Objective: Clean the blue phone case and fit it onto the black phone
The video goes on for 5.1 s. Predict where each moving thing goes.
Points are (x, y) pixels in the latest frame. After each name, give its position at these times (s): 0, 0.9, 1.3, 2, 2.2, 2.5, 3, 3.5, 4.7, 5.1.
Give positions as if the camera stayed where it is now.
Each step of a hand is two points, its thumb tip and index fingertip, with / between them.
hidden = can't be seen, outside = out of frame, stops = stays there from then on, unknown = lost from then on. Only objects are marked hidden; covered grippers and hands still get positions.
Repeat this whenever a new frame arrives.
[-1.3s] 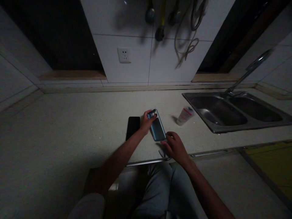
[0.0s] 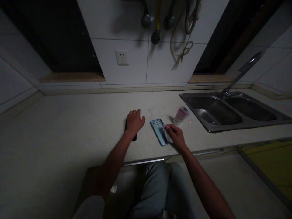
black-screen phone with white back: (131, 131) (135, 124) (144, 120) (147, 123) (146, 119) (146, 120) (147, 122) (148, 120) (151, 124) (150, 122)
small white cleaning wipe: (167, 135) (167, 136) (166, 134) (140, 117) (141, 127) (146, 129) (142, 110) (149, 127) (149, 108) (144, 116)
left hand: (143, 117)/(139, 111) (141, 122)/(138, 119) (140, 111)/(149, 113) (137, 111)/(151, 114) (135, 111)/(150, 115) (138, 113)/(150, 114) (141, 114)/(149, 113) (140, 113)/(150, 113) (145, 114)/(154, 113) (142, 113)/(151, 113)
right hand: (166, 126)/(164, 128) (166, 127)/(163, 128) (166, 124)/(163, 126) (143, 117)/(140, 117) (144, 131)/(140, 131) (150, 132)/(145, 132) (145, 112)/(141, 112) (149, 130)/(148, 132) (150, 113)/(145, 111) (146, 121)/(141, 120)

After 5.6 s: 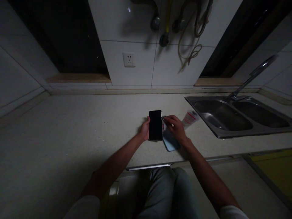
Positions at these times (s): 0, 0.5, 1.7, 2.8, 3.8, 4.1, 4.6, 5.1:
black-screen phone with white back: (156, 125) (150, 126) (152, 130) (151, 127) (146, 126) (146, 124) (147, 126) (146, 128)
small white cleaning wipe: (163, 123) (155, 116) (154, 117) (142, 136) (150, 134) (140, 133) (150, 133) (156, 136)
left hand: (149, 116)/(161, 119) (145, 115)/(159, 122) (148, 115)/(156, 118) (144, 117)/(153, 116) (139, 116)/(145, 114) (139, 115)/(146, 115) (140, 115)/(149, 115) (140, 113)/(150, 114)
right hand: (167, 121)/(161, 118) (156, 111)/(151, 109) (155, 124)/(151, 116) (151, 141)/(140, 137) (154, 138)/(149, 135) (144, 137)/(139, 136) (154, 137)/(150, 136) (161, 137)/(158, 136)

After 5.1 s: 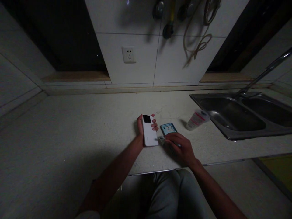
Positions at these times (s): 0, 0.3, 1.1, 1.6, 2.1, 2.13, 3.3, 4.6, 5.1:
black-screen phone with white back: (150, 130) (152, 131) (160, 125) (162, 126) (163, 132) (164, 133) (158, 127) (160, 127) (164, 121)
blue phone case: (170, 131) (170, 131) (170, 131) (170, 131) (176, 140) (176, 140) (160, 133) (161, 129) (165, 124)
small white cleaning wipe: (162, 141) (161, 145) (164, 119) (167, 121) (180, 133) (180, 133) (167, 125) (169, 126) (174, 124)
left hand: (142, 114)/(154, 115) (150, 112)/(156, 118) (157, 121)/(156, 113) (160, 123)/(160, 121) (163, 129)/(160, 130) (164, 129)/(160, 130) (159, 124)/(157, 118) (157, 117)/(154, 121) (165, 124)/(161, 124)
right hand: (167, 141)/(164, 141) (166, 138)/(165, 139) (165, 119)/(167, 126) (170, 120)/(169, 127) (178, 135)/(179, 134) (178, 135)/(179, 134) (161, 126)/(163, 125) (165, 126)/(163, 126) (167, 123)/(168, 125)

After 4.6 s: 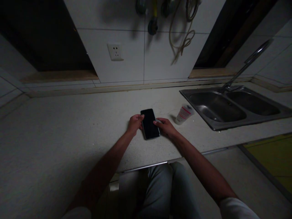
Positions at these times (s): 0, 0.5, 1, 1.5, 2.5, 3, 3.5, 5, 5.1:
black-screen phone with white back: (150, 123) (153, 118) (154, 118) (149, 123) (148, 126) (148, 126) (148, 127) (142, 121) (142, 121)
blue phone case: (150, 125) (153, 120) (154, 120) (150, 124) (148, 128) (148, 128) (148, 128) (142, 122) (143, 122)
small white cleaning wipe: (158, 122) (162, 120) (162, 119) (159, 123) (164, 130) (161, 129) stops
left hand: (146, 114)/(144, 118) (153, 120)/(150, 120) (153, 121)/(149, 125) (145, 116)/(144, 118) (139, 117)/(138, 122) (137, 118)/(135, 121) (146, 121)/(140, 128) (136, 111)/(147, 116) (136, 110)/(147, 116)
right hand: (153, 122)/(152, 123) (155, 119)/(157, 121) (156, 118)/(157, 121) (152, 124)/(152, 125) (169, 135)/(167, 137) (174, 136)/(172, 136) (153, 128)/(153, 123) unknown

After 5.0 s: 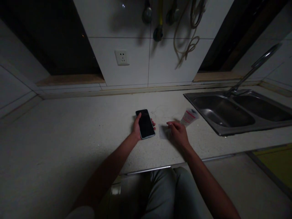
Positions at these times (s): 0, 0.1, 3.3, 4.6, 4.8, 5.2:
black-screen phone with white back: (146, 123) (146, 124) (151, 120) (145, 124) (146, 126) (147, 127)
blue phone case: (146, 125) (147, 125) (154, 120) (145, 121) stops
left hand: (141, 114)/(151, 119) (140, 113)/(152, 119) (159, 126)/(153, 119) (146, 128)/(151, 120) (147, 130)/(152, 120) (147, 131)/(153, 119)

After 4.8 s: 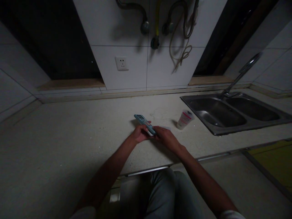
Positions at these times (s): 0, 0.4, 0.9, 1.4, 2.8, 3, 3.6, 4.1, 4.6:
black-screen phone with white back: (146, 127) (147, 129) (147, 130) (149, 132) (135, 122) stops
blue phone case: (145, 123) (146, 123) (147, 125) (148, 126) (152, 122) (151, 125) stops
left hand: (147, 131)/(151, 121) (147, 132)/(152, 120) (148, 134)/(154, 127) (147, 135)/(154, 129) (141, 125)/(132, 121) (142, 125)/(132, 121) (141, 124)/(132, 122) (141, 124)/(132, 122) (141, 124)/(130, 117)
right hand: (155, 136)/(150, 132) (156, 136)/(150, 129) (157, 137)/(151, 131) (157, 137)/(153, 132) (158, 124)/(158, 121) (156, 126)/(156, 123) (156, 127)/(156, 124) stops

